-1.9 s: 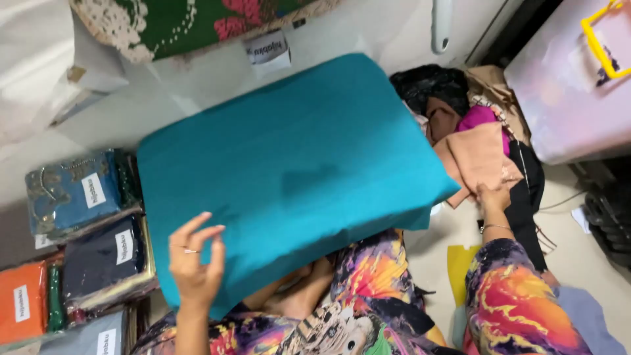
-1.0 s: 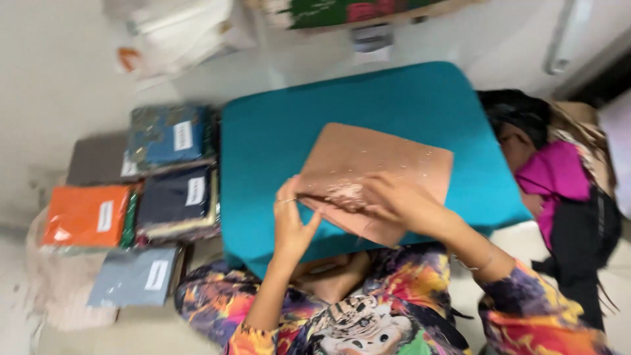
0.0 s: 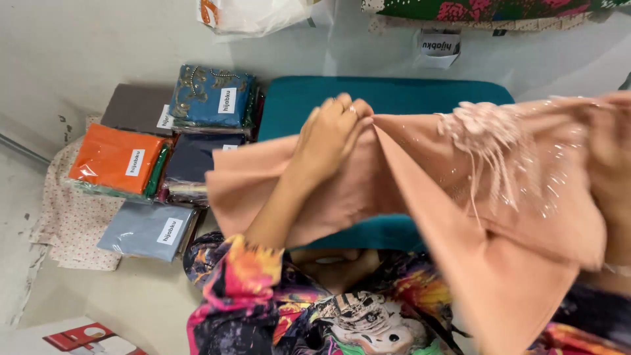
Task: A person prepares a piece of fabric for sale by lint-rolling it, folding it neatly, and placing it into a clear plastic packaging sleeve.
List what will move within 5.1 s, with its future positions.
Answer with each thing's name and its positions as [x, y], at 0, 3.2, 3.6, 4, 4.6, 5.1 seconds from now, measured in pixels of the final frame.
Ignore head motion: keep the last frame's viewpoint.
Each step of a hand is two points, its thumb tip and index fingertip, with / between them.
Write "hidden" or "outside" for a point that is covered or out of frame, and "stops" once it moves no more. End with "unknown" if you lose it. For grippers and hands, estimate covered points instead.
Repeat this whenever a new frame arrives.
peach embellished fabric: [444, 192] [382, 194] [383, 199] [383, 187] [342, 253] [392, 154]
left hand: [368, 120]/[367, 116] [249, 276]/[253, 254] [281, 127]/[287, 110] [265, 114]/[268, 112] [236, 153]/[230, 144] [264, 90]/[258, 77]
right hand: [601, 114]/[602, 103] [561, 270]/[542, 248] [469, 116]/[483, 104] [497, 104]/[499, 102] [138, 269]/[168, 274] [570, 54]/[573, 57]

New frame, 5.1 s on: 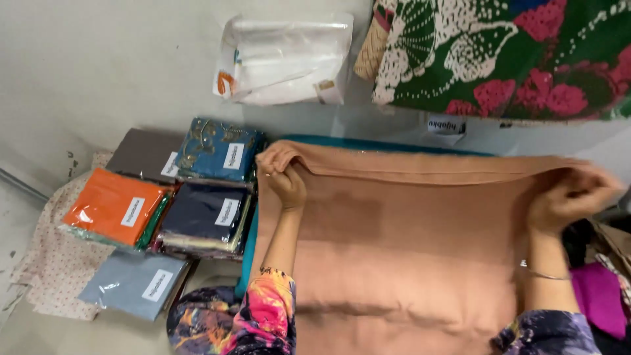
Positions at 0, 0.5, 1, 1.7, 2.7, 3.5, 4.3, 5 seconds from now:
peach embellished fabric: [404, 247] [394, 232] [387, 239] [388, 257] [382, 245] stops
lint roller with grey handle: [623, 200] [623, 200] [623, 200] [623, 200] hidden [311, 172] [350, 207] [409, 184]
left hand: [282, 162]/[278, 151] [310, 164]/[297, 156] [253, 279]/[241, 274] [243, 307]/[245, 310] [301, 222]/[292, 204] [282, 218]/[275, 197] [317, 227]/[298, 203] [315, 225]/[298, 202]
right hand: [581, 171]/[584, 173] [485, 190]/[501, 170] [508, 295]/[525, 299] [529, 321]/[534, 330] [575, 234]/[568, 234] [327, 195]/[326, 186] [365, 238]/[364, 211] [414, 201]/[422, 199]

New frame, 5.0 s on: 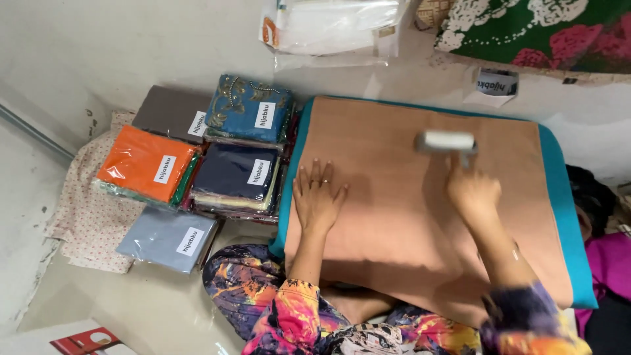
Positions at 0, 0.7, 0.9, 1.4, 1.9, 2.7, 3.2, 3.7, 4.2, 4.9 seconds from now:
lint roller with grey handle: [449, 147] [521, 143] [522, 132] [534, 142] [475, 146] [393, 113] [332, 126] [357, 218] [339, 170] [464, 246]
left hand: [347, 188]/[330, 165] [345, 187]/[326, 163] [345, 187]/[327, 163] [343, 188]/[325, 165] [345, 188]/[328, 164] [333, 182]/[324, 162] [317, 177]/[301, 158] [302, 181]/[302, 155] [309, 179]/[302, 155] [354, 195]/[331, 165]
right hand: [452, 165]/[459, 164] [523, 160]/[530, 151] [521, 154]/[534, 137] [530, 167]/[541, 149] [476, 185]/[476, 163] [398, 146]/[397, 145] [349, 161]/[346, 154] [383, 259]/[373, 223] [353, 202]/[348, 175] [478, 295]/[483, 258]

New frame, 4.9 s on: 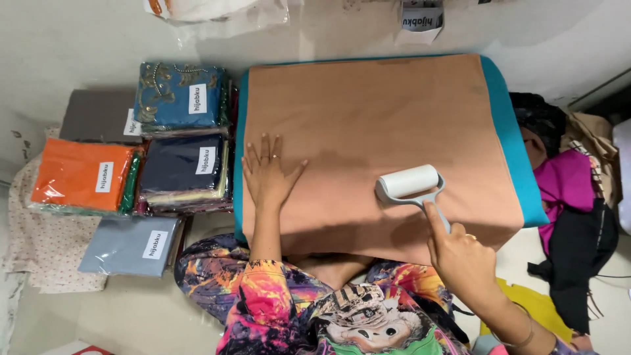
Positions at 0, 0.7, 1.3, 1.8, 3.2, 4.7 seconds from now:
peach embellished fabric: [373, 158] [373, 158] [373, 158] [373, 158] [375, 206] [366, 148]
lint roller with grey handle: [413, 189] [462, 178] outside hidden outside hidden
left hand: [306, 163]/[276, 137] [302, 163]/[276, 139] [299, 160]/[274, 138] [279, 151]/[255, 135] [193, 247]/[178, 247] [259, 167]/[237, 141]
right hand: [434, 233]/[433, 197] [470, 221]/[477, 189] outside outside [314, 146]/[288, 170] [483, 143]/[501, 122]

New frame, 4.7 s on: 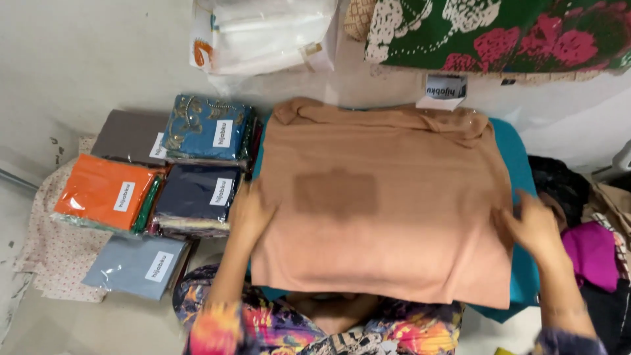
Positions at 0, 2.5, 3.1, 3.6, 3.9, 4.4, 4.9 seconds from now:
lint roller with grey handle: hidden [536, 115] [265, 187] [390, 258] [287, 245] [351, 255] [318, 199]
left hand: [275, 204]/[258, 177] [293, 226]/[277, 203] [258, 228]/[238, 202] [243, 236]/[235, 204] [249, 238]/[233, 205] [297, 231]/[281, 207] [294, 227]/[283, 204]
right hand: [499, 211]/[519, 192] [528, 189]/[543, 169] [292, 208]/[287, 186] [438, 281]/[415, 259] [330, 259]/[311, 241] [389, 285]/[375, 262] [336, 232]/[330, 205]

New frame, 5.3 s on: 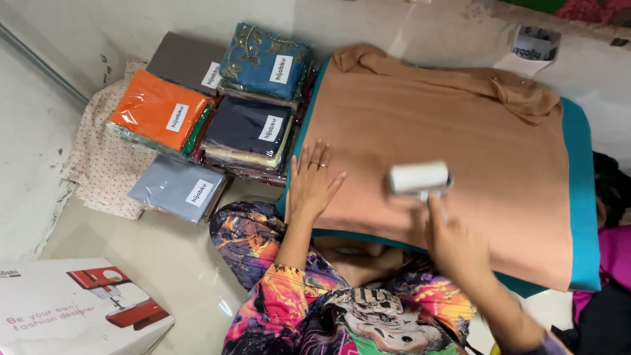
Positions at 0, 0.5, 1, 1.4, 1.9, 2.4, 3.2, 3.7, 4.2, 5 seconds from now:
lint roller with grey handle: [422, 183] [453, 207] [547, 149] [544, 257] [548, 215] [464, 197] [555, 222] hidden hidden hidden
left hand: [343, 175]/[325, 147] [340, 175]/[325, 146] [341, 176]/[325, 145] [342, 176]/[326, 146] [340, 175]/[324, 146] [336, 168]/[319, 141] [351, 186]/[330, 150] [347, 184]/[326, 148] [299, 195]/[279, 176] [288, 162]/[289, 154]
right hand: [432, 220]/[437, 193] [453, 248]/[468, 222] [538, 180]/[553, 161] [540, 298]/[559, 274] [554, 265]/[568, 240] [513, 227]/[491, 200] [592, 314]/[571, 265] unknown

